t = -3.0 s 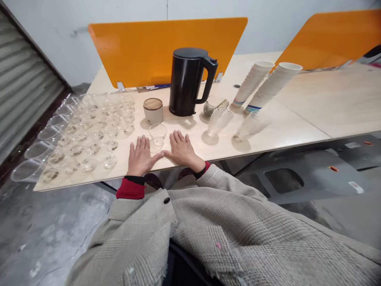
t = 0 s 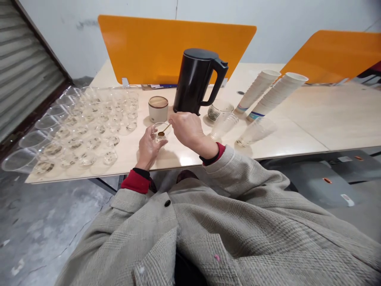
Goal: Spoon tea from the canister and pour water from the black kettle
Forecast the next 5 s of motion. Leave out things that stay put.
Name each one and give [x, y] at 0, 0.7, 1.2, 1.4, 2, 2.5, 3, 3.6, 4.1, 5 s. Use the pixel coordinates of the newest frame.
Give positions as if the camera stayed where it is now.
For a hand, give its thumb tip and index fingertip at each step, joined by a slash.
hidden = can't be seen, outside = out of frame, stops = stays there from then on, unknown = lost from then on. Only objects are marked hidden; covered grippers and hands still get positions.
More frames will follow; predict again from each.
long gold spoon: [167, 128] [178, 121] [235, 100] [224, 109] stops
left hand: [167, 141]/[157, 126] [166, 142]/[155, 125] [153, 140]/[143, 127] [152, 140]/[143, 127] [160, 147]/[148, 131] [164, 148]/[149, 134] [158, 146]/[150, 135] [154, 145]/[148, 135] stops
right hand: [173, 120]/[170, 126] [191, 112]/[185, 120] [246, 94]/[239, 99] [229, 103]/[229, 105] [182, 140]/[188, 118] [164, 148]/[173, 132] [163, 150]/[174, 133] [170, 147]/[174, 134] stops

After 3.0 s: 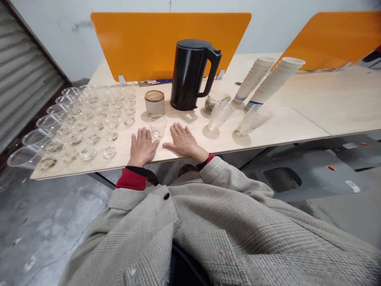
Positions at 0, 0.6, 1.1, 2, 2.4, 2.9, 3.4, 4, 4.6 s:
clear plastic cup: [158, 127] [158, 127] [158, 127] [158, 127] [158, 127] [143, 127] [127, 131] stops
left hand: [156, 140]/[148, 130] [152, 139]/[146, 130] [151, 139]/[146, 130] [152, 139]/[146, 130] [150, 144]/[147, 138] [153, 153]/[153, 147] [154, 153]/[153, 147] [153, 153]/[152, 146] [152, 149]/[151, 144]
right hand: [161, 143]/[171, 127] [168, 140]/[171, 127] [170, 140]/[172, 128] [170, 140]/[172, 128] [164, 138]/[169, 122] [140, 132]/[146, 123] [128, 135]/[133, 129] [136, 137]/[139, 124] [222, 111]/[220, 111]

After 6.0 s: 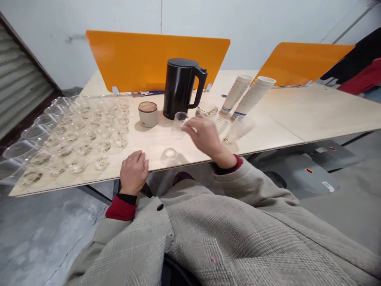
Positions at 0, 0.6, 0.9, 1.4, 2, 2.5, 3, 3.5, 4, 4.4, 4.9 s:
clear plastic cup: [180, 125] [151, 134] stops
beige ceramic tea canister: [148, 116] [148, 116] [148, 116] [148, 116] [148, 117] [158, 99] [157, 144] [157, 150] [156, 151] [160, 149] [160, 148]
round wooden lid: [148, 106] [148, 106] [148, 106] [148, 106] [147, 108] [159, 88] [158, 135] [157, 142] [158, 140] [182, 134] [184, 138]
left hand: [146, 160]/[146, 154] [147, 161]/[147, 154] [147, 161]/[146, 155] [147, 161]/[146, 155] [147, 161]/[147, 155] [147, 161]/[147, 155] [157, 163]/[142, 143] [164, 157]/[151, 137] stops
right hand: [182, 125]/[182, 133] [151, 137]/[152, 141] [151, 136]/[152, 140] [151, 129]/[150, 123] [143, 117]/[145, 103] [153, 98]/[159, 78] [153, 147]/[154, 126] [149, 155]/[153, 132] [150, 145]/[154, 131] [177, 136]/[184, 126] [201, 117]/[213, 104]

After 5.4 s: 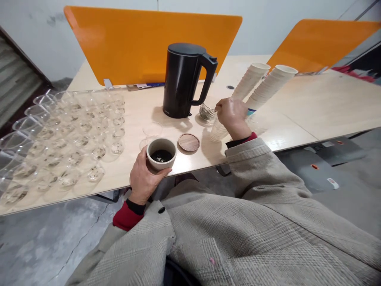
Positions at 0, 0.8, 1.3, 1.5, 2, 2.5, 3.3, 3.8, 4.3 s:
long gold spoon: [213, 110] [215, 105] [175, 145] [174, 147] [178, 136] [175, 143] [177, 115] [168, 119] [231, 94]
right hand: [218, 107]/[217, 109] [250, 101]/[239, 102] [182, 138]/[179, 145] [180, 140]/[178, 147] [188, 118]/[192, 129] [180, 128]/[186, 138] [194, 95]/[192, 109] [183, 109]/[179, 117] [247, 88]/[235, 94]

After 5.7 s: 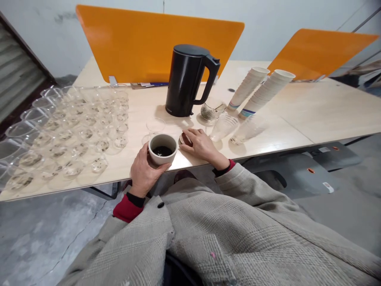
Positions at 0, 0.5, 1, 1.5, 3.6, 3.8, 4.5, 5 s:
beige ceramic tea canister: [162, 151] [161, 155] [159, 158] [186, 128] [153, 111] stops
round wooden lid: [187, 139] [165, 147] [159, 150] [193, 117] [153, 102] stops
black electric kettle: [187, 80] [187, 80] [187, 80] [187, 80] [187, 85] [191, 91] [207, 110] [210, 110]
left hand: [168, 163]/[150, 142] [170, 165]/[151, 143] [168, 164]/[152, 144] [155, 164]/[153, 155] [155, 162]/[153, 155] [155, 162]/[153, 155] [153, 139]/[145, 124] [149, 141]/[144, 128]
right hand: [180, 145]/[181, 132] [156, 159]/[154, 135] [151, 162]/[147, 142] [182, 126]/[183, 105] [199, 64]/[198, 80] [205, 70]/[204, 88] [241, 91]/[231, 113] [239, 93]/[230, 111]

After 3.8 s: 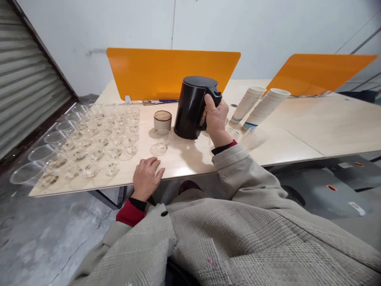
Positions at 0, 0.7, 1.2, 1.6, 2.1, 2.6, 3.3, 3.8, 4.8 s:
black electric kettle: [195, 107] [208, 122] [210, 122] [213, 128] [213, 147] [207, 146] [204, 143] stops
left hand: [162, 168]/[161, 163] [161, 148]/[154, 135] [157, 150]/[153, 138] [159, 153]/[155, 144] [209, 169]/[196, 150] [207, 159]/[196, 153] [203, 154]/[197, 153] stops
right hand: [206, 91]/[206, 105] [235, 107]/[230, 125] [234, 109]/[229, 124] [243, 114]/[238, 128] [248, 105]/[254, 126] [198, 103]/[214, 106] [188, 104]/[199, 105] [187, 105]/[196, 105] [184, 107]/[193, 104]

